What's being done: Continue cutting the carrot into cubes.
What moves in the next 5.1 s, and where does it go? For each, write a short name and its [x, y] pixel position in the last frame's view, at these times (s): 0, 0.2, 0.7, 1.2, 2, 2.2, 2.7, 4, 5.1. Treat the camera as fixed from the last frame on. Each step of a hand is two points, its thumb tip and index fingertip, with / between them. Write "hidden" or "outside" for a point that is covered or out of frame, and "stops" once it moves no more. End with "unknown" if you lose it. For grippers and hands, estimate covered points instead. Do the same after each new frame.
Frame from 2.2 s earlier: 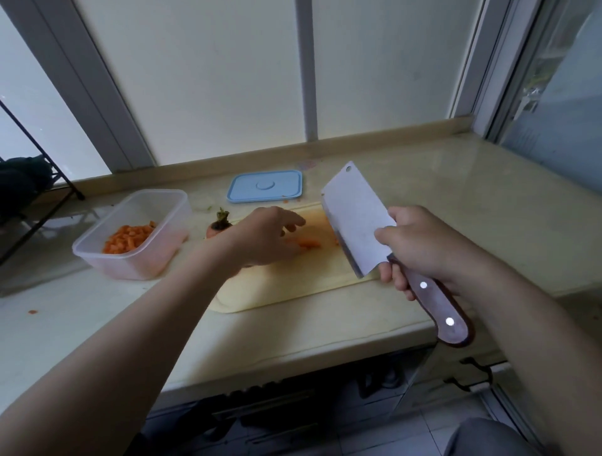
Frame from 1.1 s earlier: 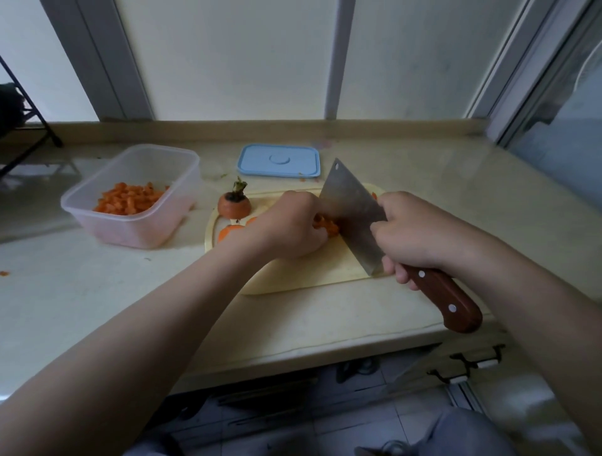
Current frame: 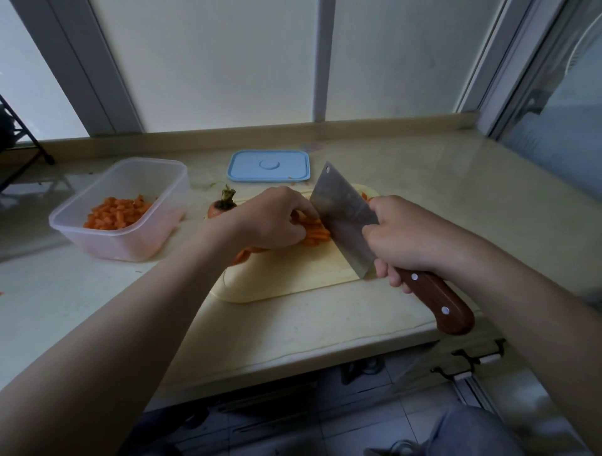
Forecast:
bunch of carrot strips: [314, 231] [314, 229] [321, 231] [322, 232] [322, 231] [322, 231] [321, 234] [325, 236] [319, 234]
left hand: [299, 227]/[321, 219] [307, 236]/[320, 216] [327, 239]/[324, 222] [325, 237]/[323, 226] [328, 237]/[328, 221] [329, 238]/[331, 218] [321, 246]/[326, 224] [320, 238]/[317, 242] [314, 240]/[311, 241]
right hand: [372, 230]/[360, 210] [372, 231]/[362, 214] [378, 224]/[366, 222] [373, 225]/[365, 221] [370, 222]/[362, 217] [374, 224]/[363, 216] [371, 227]/[372, 227] [367, 231]/[368, 239] [362, 232]/[358, 229]

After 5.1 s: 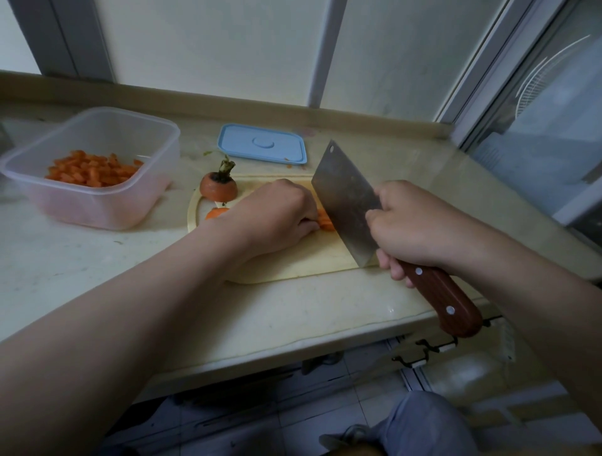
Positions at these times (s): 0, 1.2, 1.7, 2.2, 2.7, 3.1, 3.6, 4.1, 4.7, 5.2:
cleaver with wooden handle: [356, 212] [345, 209] [332, 208] [342, 208] [341, 205] [381, 212] [351, 210] [357, 211] [363, 216] [370, 214]
round carrot slice: hidden hidden hidden hidden hidden hidden [261, 216] [293, 205] [321, 221] [327, 219]
left hand: [319, 224]/[313, 225] [313, 221]/[304, 226] [314, 222]/[302, 226] [315, 227]/[318, 224] [278, 183]/[283, 177] [279, 187]/[285, 184] [264, 203]/[277, 191] [306, 215]/[294, 190] [320, 226]/[309, 214] [319, 220]/[311, 226]
right hand: [375, 219]/[367, 216] [367, 215]/[353, 202] [359, 220]/[349, 226] [365, 213]/[357, 208] [362, 210]/[344, 214] [402, 215]/[384, 212] [370, 212]/[365, 218] [379, 214]/[368, 214] [380, 213]/[374, 210] [390, 215]/[391, 222]

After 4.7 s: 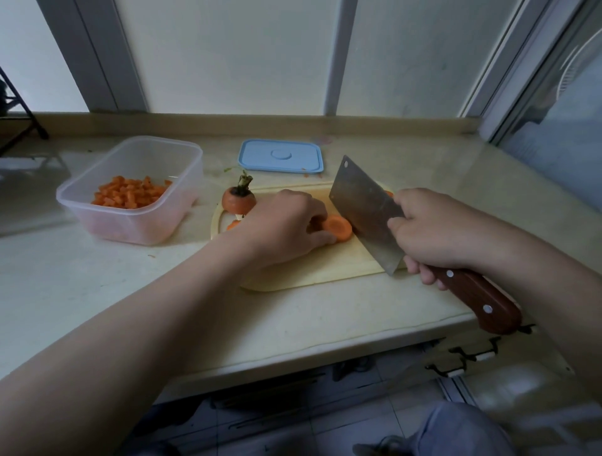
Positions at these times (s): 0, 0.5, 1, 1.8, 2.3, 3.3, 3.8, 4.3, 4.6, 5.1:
cleaver with wooden handle: [377, 222] [384, 219] [371, 218] [355, 208] [366, 215] [371, 219] [348, 202] [356, 215] [337, 197] [350, 206]
left hand: [334, 233]/[324, 222] [333, 228]/[326, 233] [333, 223]/[327, 230] [326, 226]/[322, 231] [327, 226]/[324, 229] [327, 225]/[327, 228] [322, 228]/[323, 228] [323, 225]/[327, 229] [323, 225]/[323, 230] [320, 222]/[326, 225]
right hand: [394, 218]/[388, 215] [403, 219]/[405, 226] [391, 226]/[385, 230] [380, 218]/[372, 222] [389, 220]/[381, 220] [392, 218]/[386, 216] [373, 208]/[365, 215] [379, 220]/[369, 217] [363, 214]/[356, 220] [375, 212]/[371, 209]

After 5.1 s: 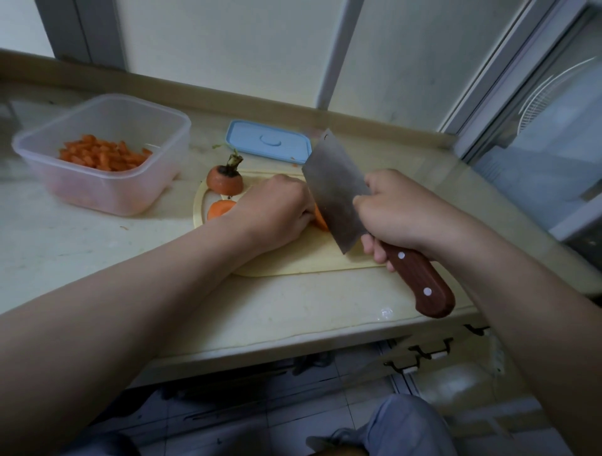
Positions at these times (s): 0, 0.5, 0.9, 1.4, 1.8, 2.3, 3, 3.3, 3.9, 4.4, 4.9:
cleaver with wooden handle: [343, 199] [327, 197] [379, 184] [406, 192] [407, 197] [414, 201] [385, 198] [390, 203] [398, 202] [396, 221] [360, 214]
round carrot slice: [319, 217] [316, 217] [328, 214] [333, 216] [338, 221] [336, 225] [322, 224] [322, 224] [322, 224] [322, 224] [322, 219]
small carrot sliver: hidden hidden hidden hidden hidden hidden [337, 164] [321, 180] [289, 211] hidden hidden
left hand: [309, 212]/[314, 216] [306, 213]/[308, 212] [306, 203]/[304, 204] [344, 231]/[345, 219] [341, 226]/[345, 226] [325, 227]/[344, 227] [324, 158]/[352, 173] [308, 178]/[315, 181] [297, 221]/[304, 223] [310, 202]/[321, 200] [319, 226]/[323, 205]
right hand: [367, 208]/[363, 205] [352, 215]/[344, 220] [395, 185]/[380, 187] [418, 198]/[404, 199] [420, 199]/[405, 204] [427, 203]/[413, 206] [392, 201]/[388, 207] [403, 205]/[399, 194] [407, 203]/[404, 209] [411, 224]/[397, 223] [380, 217]/[366, 204]

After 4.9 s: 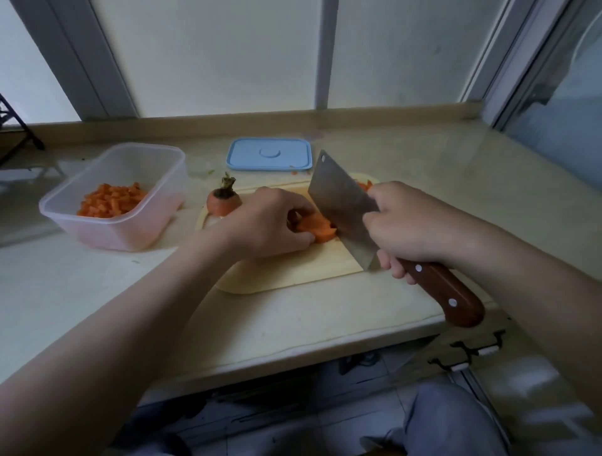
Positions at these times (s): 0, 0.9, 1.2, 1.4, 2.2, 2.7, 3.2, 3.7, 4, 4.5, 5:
cleaver with wooden handle: [353, 216] [334, 218] [338, 191] [342, 202] [332, 193] [315, 217] [343, 197] [368, 218] [378, 220] [361, 221] [381, 218]
left hand: [313, 234]/[316, 211] [316, 228]/[316, 222] [311, 227]/[308, 222] [306, 227]/[303, 220] [295, 223]/[298, 220] [296, 226]/[300, 225] [291, 219]/[295, 216] [314, 230]/[307, 227] [327, 204]/[322, 203] [267, 188]/[280, 189] [231, 244]/[235, 226]
right hand: [371, 217]/[359, 204] [355, 225]/[354, 240] [359, 197]/[352, 204] [359, 201]/[357, 208] [358, 202]/[345, 207] [341, 228]/[336, 240] [367, 203]/[360, 208] [395, 223]/[372, 222] [406, 225]/[386, 220] [386, 227]/[362, 221] [404, 221]/[383, 219]

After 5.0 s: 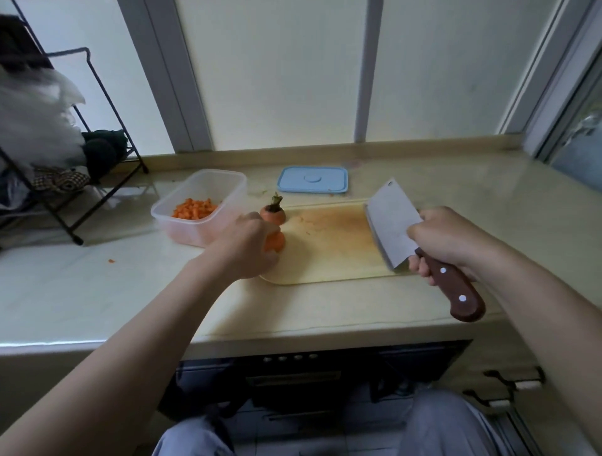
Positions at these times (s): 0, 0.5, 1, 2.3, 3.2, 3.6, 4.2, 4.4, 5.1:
cleaver with wooden handle: [400, 232] [383, 237] [373, 230] [358, 224] [341, 210] [349, 221] [362, 201] [395, 197] [409, 219]
round carrot slice: [274, 242] [334, 236] [343, 234] stops
left hand: [275, 246]/[279, 233] [333, 245]/[328, 221] [332, 237]/[332, 229] [328, 234]/[328, 236] [326, 233]/[329, 236] [324, 232]/[328, 237] [323, 230]/[324, 231] [331, 242]/[331, 214] [338, 246]/[362, 223]
right hand: [419, 235]/[402, 233] [405, 239]/[399, 246] [389, 233]/[385, 234] [375, 230]/[370, 235] [359, 216]/[353, 218] [365, 222]/[361, 221] [379, 201]/[367, 204] [408, 197]/[393, 198] [428, 221]/[411, 221]

